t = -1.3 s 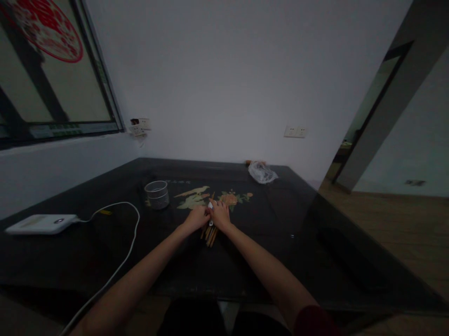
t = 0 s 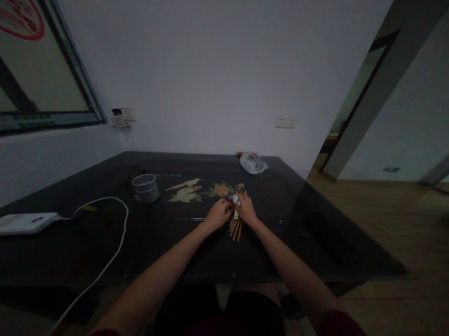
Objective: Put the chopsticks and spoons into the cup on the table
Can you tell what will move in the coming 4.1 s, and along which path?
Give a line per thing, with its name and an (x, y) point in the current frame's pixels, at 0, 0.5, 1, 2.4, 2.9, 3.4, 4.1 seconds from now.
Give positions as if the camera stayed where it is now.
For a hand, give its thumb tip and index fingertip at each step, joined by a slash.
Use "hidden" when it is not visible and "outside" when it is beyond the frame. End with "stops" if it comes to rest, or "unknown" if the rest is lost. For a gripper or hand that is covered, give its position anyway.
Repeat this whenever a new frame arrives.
gray cup: (145, 188) (145, 188) (145, 188) (148, 187) (151, 187) (171, 188) (212, 192)
left hand: (230, 210)/(233, 208) (229, 208)/(231, 203) (226, 199)/(230, 193) (139, 189)/(135, 182) unknown
right hand: (235, 202)/(235, 192) (238, 199)/(237, 192) (248, 190)/(244, 188) (152, 200)/(160, 184) (151, 202)/(161, 183) (172, 205)/(179, 185) (214, 209)/(218, 190)

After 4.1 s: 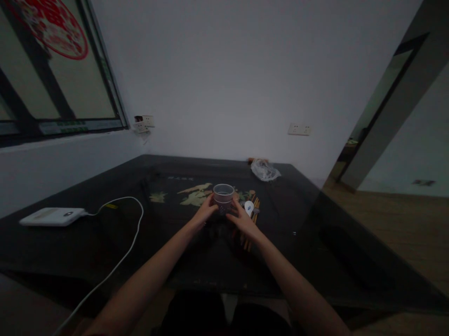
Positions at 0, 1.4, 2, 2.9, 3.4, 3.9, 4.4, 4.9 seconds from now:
left hand: (219, 207)/(221, 193) (221, 209)/(219, 195) (211, 202)/(212, 190) (218, 204)/(217, 199) (217, 205)/(217, 201) (206, 191)/(206, 183) (251, 228)/(255, 227) (247, 236)/(245, 237)
right hand: (226, 215)/(230, 195) (232, 214)/(231, 200) (234, 212)/(234, 199) (233, 213)/(232, 201) (233, 213)/(232, 202) (249, 200)/(245, 199) (257, 211)/(257, 213) (253, 214)/(257, 216)

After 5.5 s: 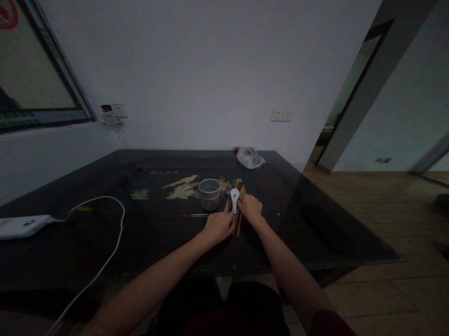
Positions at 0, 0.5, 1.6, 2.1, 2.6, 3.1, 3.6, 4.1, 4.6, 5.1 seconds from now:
left hand: (234, 222)/(232, 222) (235, 223)/(233, 223) (236, 223)/(233, 224) (240, 225)/(238, 225) (240, 226)/(239, 226) (240, 227)/(240, 227) (240, 227)/(240, 226) (240, 227)/(240, 226) (240, 227)/(241, 226) (242, 231)/(239, 228)
right hand: (239, 200)/(242, 201) (239, 200)/(243, 203) (244, 196)/(244, 200) (252, 194)/(251, 199) (253, 197)/(252, 202) (252, 199)/(252, 201) (252, 200)/(253, 201) (252, 199)/(254, 201) (251, 195)/(253, 198) (243, 200)/(248, 199)

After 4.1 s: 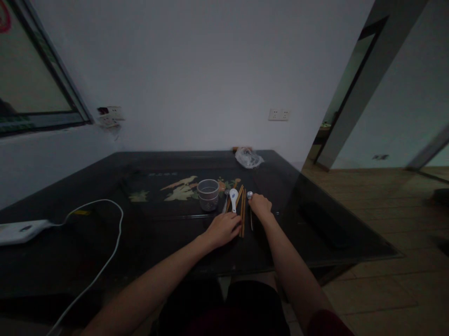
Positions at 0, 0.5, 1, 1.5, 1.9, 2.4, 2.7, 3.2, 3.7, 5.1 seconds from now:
pair of wooden chopsticks: (243, 213) (243, 213) (243, 213) (242, 212) (243, 210) (238, 201) (239, 198) (240, 195) (240, 197) (238, 200)
left hand: (239, 227)/(240, 226) (240, 227)/(240, 226) (242, 231)/(239, 228) (241, 231)/(239, 228) (241, 225)/(239, 224) (241, 216)/(243, 215) (241, 215)/(243, 214) (240, 215)/(240, 213) (240, 215)/(239, 213) (215, 203)/(199, 182)
right hand: (251, 199)/(253, 201) (250, 195)/(252, 198) (241, 200)/(247, 198) (242, 200)/(246, 199) (242, 196)/(247, 198) (237, 187)/(239, 193) (237, 186)/(237, 184) (238, 193)/(237, 191) (237, 195)/(236, 194) (242, 191)/(241, 190)

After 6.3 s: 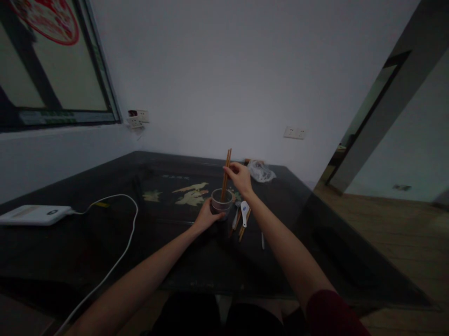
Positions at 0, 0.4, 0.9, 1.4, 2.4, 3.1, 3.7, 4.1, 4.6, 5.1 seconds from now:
pair of wooden chopsticks: (226, 175) (224, 183) stops
left hand: (225, 214)/(218, 200) (225, 213)/(218, 199) (224, 214)/(218, 200) (224, 214)/(218, 200) (225, 214)/(218, 200) (225, 214)/(218, 199) (222, 208)/(210, 189) (218, 207)/(220, 198) (248, 225)/(244, 225) (246, 234)/(240, 228)
right hand: (224, 167)/(226, 171) (221, 177)/(222, 179) (222, 178)/(224, 180) (220, 179)/(223, 181) (226, 178)/(228, 177) (257, 202)/(256, 207) (252, 208)/(251, 212) (254, 208)/(252, 212) (255, 211)/(254, 212) (249, 220)/(249, 221)

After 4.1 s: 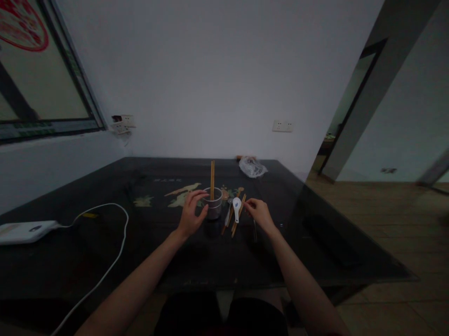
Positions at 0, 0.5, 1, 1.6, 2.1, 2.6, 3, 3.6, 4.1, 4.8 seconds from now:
pair of wooden chopsticks: (239, 216) (239, 216) (239, 216) (241, 215) (242, 214) (242, 216) (244, 216) (244, 213) (248, 200) (240, 197)
left hand: (207, 206)/(208, 196) (239, 220)/(236, 221) (238, 229)/(232, 224) (239, 230)/(234, 226) (237, 230)/(234, 227) (237, 232)/(233, 231) (238, 232)/(232, 230) (237, 228)/(232, 227) (237, 222)/(234, 218) (233, 203)/(234, 200)
right hand: (244, 203)/(244, 207) (246, 206)/(246, 207) (241, 216)/(241, 216) (237, 219)/(237, 217) (238, 218)/(236, 217) (238, 216)/(236, 216) (246, 208)/(246, 209) (245, 210)/(246, 215) (243, 199)/(243, 206) (235, 208)/(237, 213)

